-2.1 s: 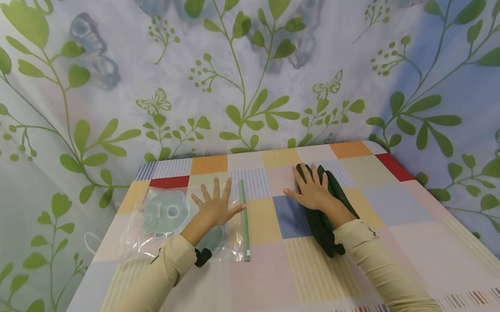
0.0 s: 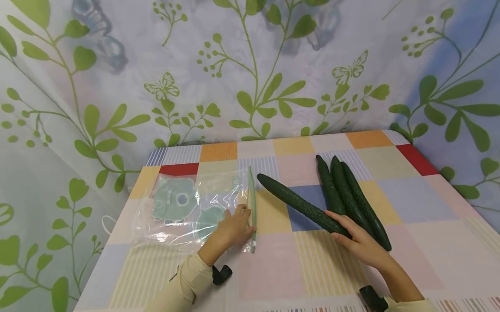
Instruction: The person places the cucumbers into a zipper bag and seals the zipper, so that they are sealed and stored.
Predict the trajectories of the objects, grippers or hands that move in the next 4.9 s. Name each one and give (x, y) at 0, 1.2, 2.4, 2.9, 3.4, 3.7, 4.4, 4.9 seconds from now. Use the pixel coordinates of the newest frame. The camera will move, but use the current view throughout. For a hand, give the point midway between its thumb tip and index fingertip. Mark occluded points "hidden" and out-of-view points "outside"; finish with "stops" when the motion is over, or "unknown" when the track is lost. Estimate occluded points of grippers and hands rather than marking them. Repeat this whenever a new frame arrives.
dark green cucumber: (303, 206) (294, 213) (239, 190) (212, 186) (203, 184) (201, 186) (205, 190) (206, 189)
left hand: (257, 220) (252, 209) (257, 214) (255, 213) (254, 211) (252, 210) (255, 213) (257, 214)
right hand: (332, 222) (329, 229) (273, 194) (247, 189) (234, 183) (230, 185) (258, 188) (287, 196)

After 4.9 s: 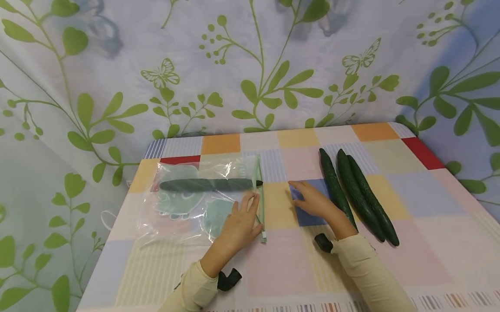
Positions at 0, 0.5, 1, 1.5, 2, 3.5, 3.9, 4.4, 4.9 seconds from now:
dark green cucumber: (335, 191) (335, 191) (333, 191) (333, 190) (331, 187) (233, 194) (210, 193) stops
right hand: (295, 192) (335, 202) (342, 209) (348, 208) (350, 204) (269, 199) (242, 192) (233, 197) (251, 196)

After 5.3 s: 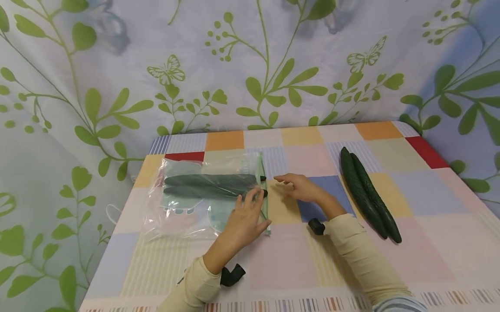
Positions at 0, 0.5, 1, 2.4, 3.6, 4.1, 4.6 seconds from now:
dark green cucumber: (359, 194) (359, 194) (355, 189) (286, 205) (207, 198) hidden hidden
left hand: (271, 207) (272, 208) (270, 211) (270, 220) (266, 215) (266, 215) (269, 219)
right hand: (282, 187) (331, 183) (358, 197) (313, 212) (237, 198) unknown

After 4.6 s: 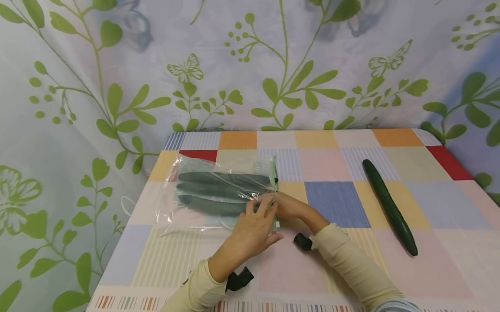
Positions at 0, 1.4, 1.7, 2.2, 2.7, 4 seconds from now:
dark green cucumber: (391, 207) (391, 207) (390, 203) (391, 201) (396, 196) (321, 207)

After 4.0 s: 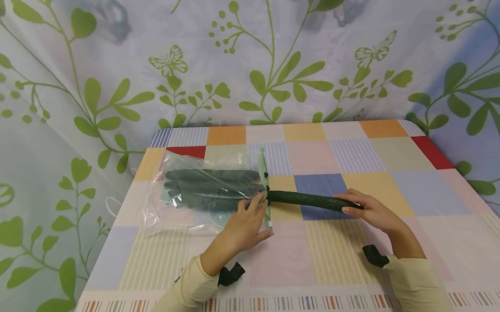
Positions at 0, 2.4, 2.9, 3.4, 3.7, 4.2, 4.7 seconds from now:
dark green cucumber: (311, 200) hidden (206, 206) stops
left hand: (274, 218) (273, 215) (273, 216) (275, 218) (276, 218) (272, 220) (279, 239)

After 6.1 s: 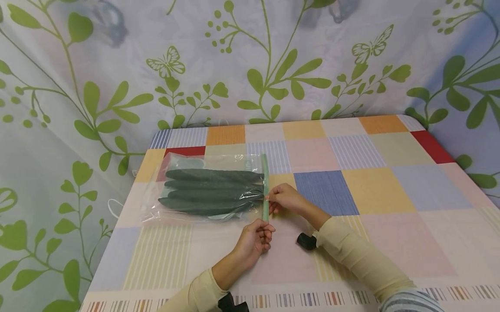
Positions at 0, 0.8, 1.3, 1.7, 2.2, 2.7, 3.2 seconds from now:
right hand: (269, 202) (270, 190) (269, 188) (270, 178) (268, 177) (268, 170) (267, 160)

